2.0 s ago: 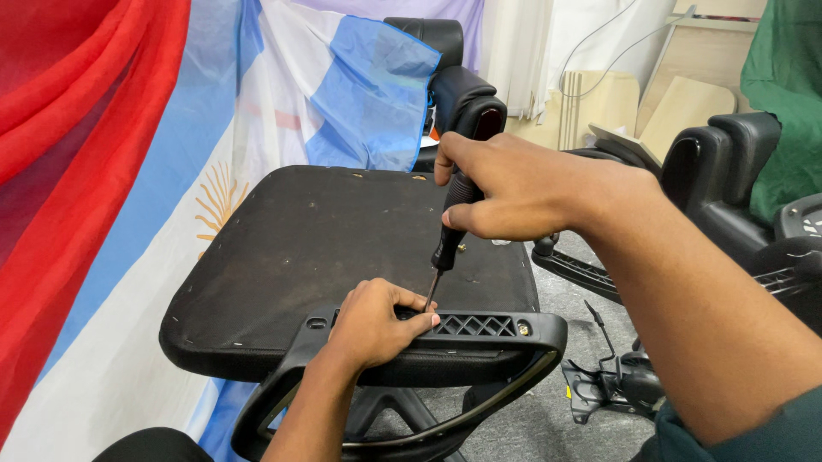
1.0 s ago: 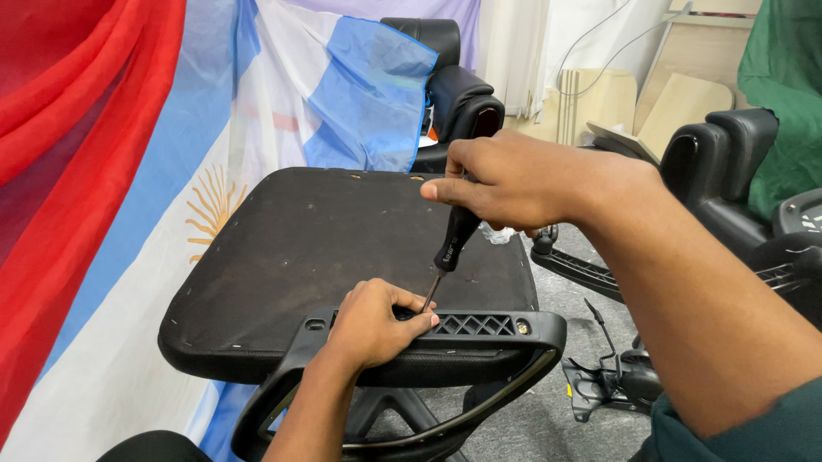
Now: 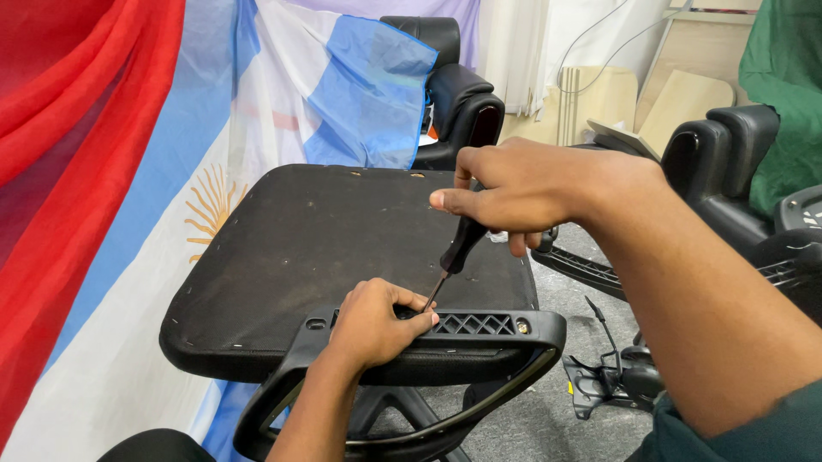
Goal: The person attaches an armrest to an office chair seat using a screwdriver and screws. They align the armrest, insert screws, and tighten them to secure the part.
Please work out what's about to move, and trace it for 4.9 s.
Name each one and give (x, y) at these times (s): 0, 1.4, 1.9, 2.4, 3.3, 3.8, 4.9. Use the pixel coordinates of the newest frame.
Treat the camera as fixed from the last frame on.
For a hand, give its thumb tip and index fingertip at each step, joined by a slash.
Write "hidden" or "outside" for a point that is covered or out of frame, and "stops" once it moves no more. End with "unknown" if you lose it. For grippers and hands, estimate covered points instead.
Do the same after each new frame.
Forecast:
right hand: (445, 202)/(473, 196) (433, 220)/(456, 191) (442, 212)/(485, 216) (447, 216)/(470, 201) (436, 207)/(477, 200) (442, 198)/(474, 196) (435, 205)/(477, 203)

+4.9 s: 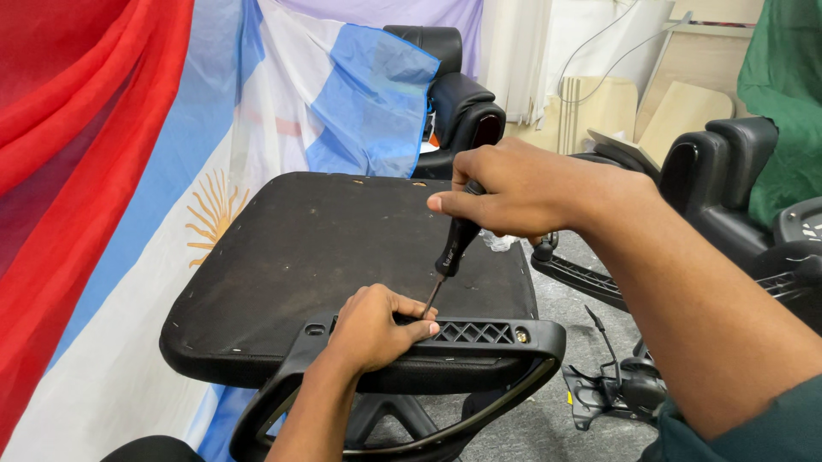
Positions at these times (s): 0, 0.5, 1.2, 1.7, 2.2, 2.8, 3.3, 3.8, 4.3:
left hand: (433, 330)/(430, 317) (427, 343)/(431, 320) (428, 337)/(432, 331) (428, 336)/(433, 332) (429, 337)/(433, 332) (428, 337)/(434, 331) (430, 334)/(434, 329) (431, 336)/(433, 331) (435, 338)/(424, 333)
right hand: (440, 209)/(481, 208) (440, 207)/(467, 197) (439, 212)/(471, 207) (443, 222)/(466, 214) (429, 219)/(454, 203) (437, 224)/(467, 215) (435, 226)/(466, 217) (427, 209)/(481, 201) (423, 211)/(461, 201)

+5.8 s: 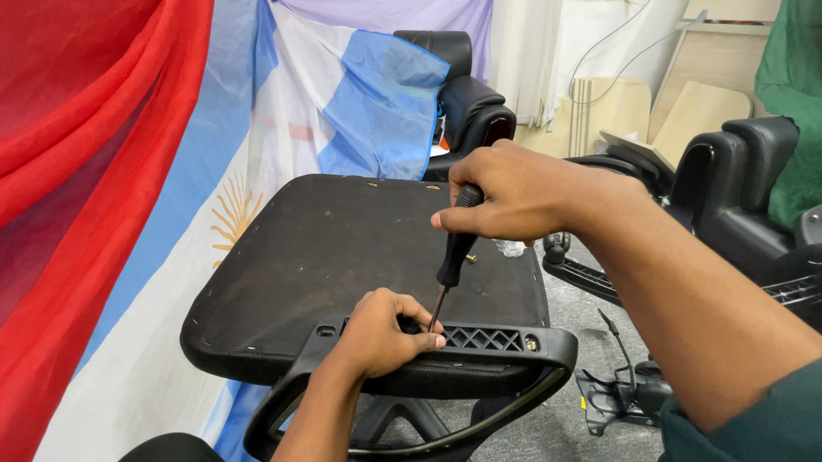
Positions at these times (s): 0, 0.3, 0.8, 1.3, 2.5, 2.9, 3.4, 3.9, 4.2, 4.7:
black-handled screwdriver: (456, 253) (457, 251) (446, 253) (441, 253) (434, 262) (441, 256) (444, 257) stops
right hand: (440, 224)/(476, 217) (447, 221)/(470, 216) (441, 229)/(445, 209) (430, 228)/(437, 208) (420, 246)/(443, 224) (420, 234)/(443, 216) (422, 234)/(456, 220) (418, 215)/(446, 208) (424, 231)/(453, 209) (430, 237)/(444, 211)

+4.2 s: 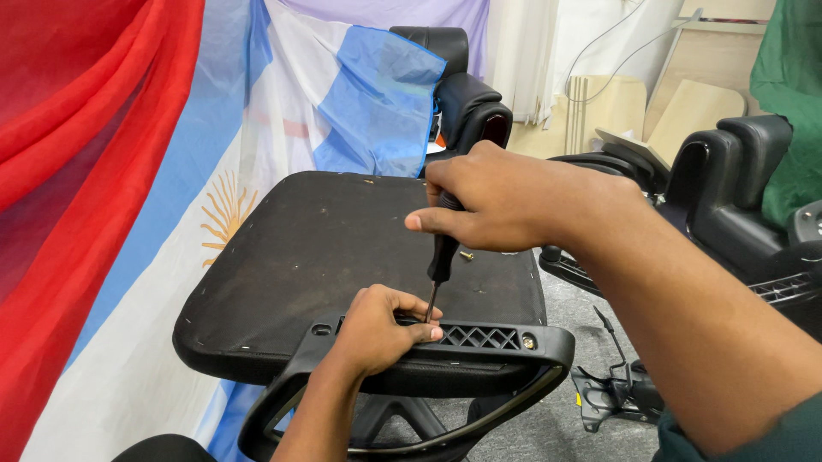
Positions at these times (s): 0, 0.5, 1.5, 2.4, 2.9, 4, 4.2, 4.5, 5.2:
right hand: (424, 228)/(453, 206) (429, 234)/(443, 209) (423, 226)/(455, 213) (427, 236)/(453, 221) (431, 235)/(452, 212) (432, 224)/(468, 213) (431, 236)/(462, 218) (421, 230)/(456, 214) (427, 228)/(450, 209)

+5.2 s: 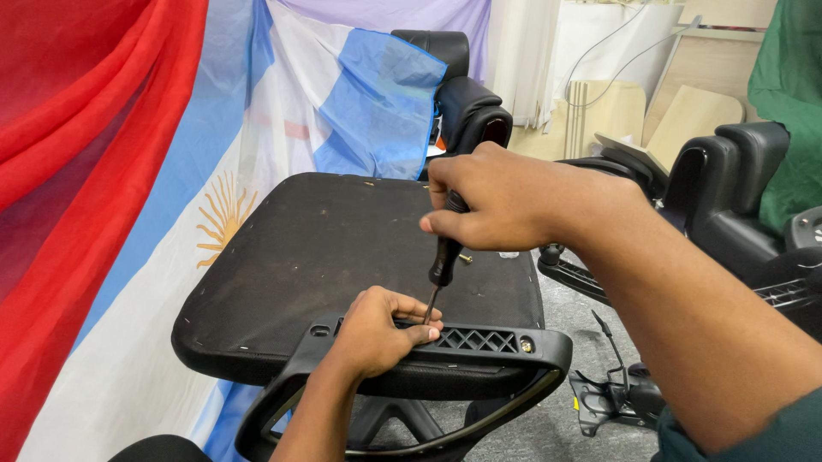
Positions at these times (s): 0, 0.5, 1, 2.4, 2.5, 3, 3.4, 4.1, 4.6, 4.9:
right hand: (426, 228)/(449, 210) (423, 233)/(446, 211) (415, 224)/(456, 210) (429, 231)/(445, 208) (420, 226)/(450, 209) (434, 228)/(453, 209) (431, 239)/(451, 211) (422, 230)/(440, 206) (421, 227)/(447, 214) (403, 224)/(440, 209)

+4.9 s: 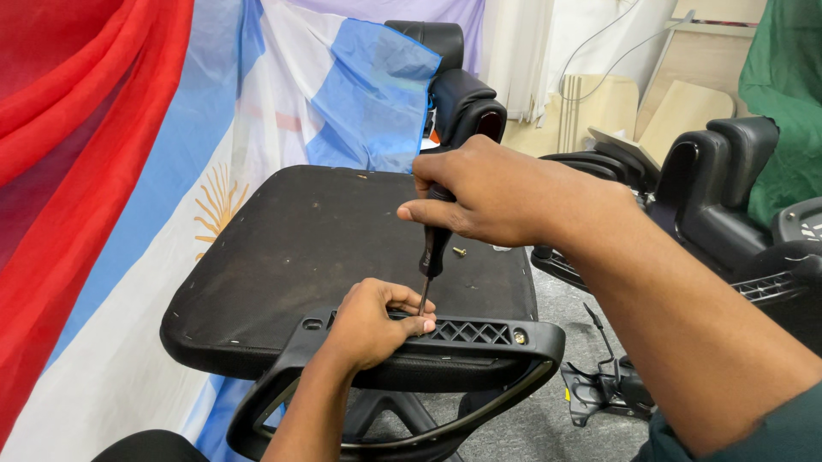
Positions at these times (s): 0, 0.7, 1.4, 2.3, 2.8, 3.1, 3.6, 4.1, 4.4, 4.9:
black-handled screwdriver: (434, 248) (442, 249) (428, 250) (446, 247) (449, 252) (446, 254) (437, 255) (431, 259) (436, 255) (453, 255)
right hand: (400, 218)/(438, 203) (420, 225)/(455, 213) (402, 226)/(441, 194) (413, 216)/(448, 200) (431, 232)/(457, 217) (429, 233)/(453, 220) (417, 237)/(444, 217) (419, 236)/(451, 224) (421, 230)/(474, 220) (430, 225)/(479, 226)

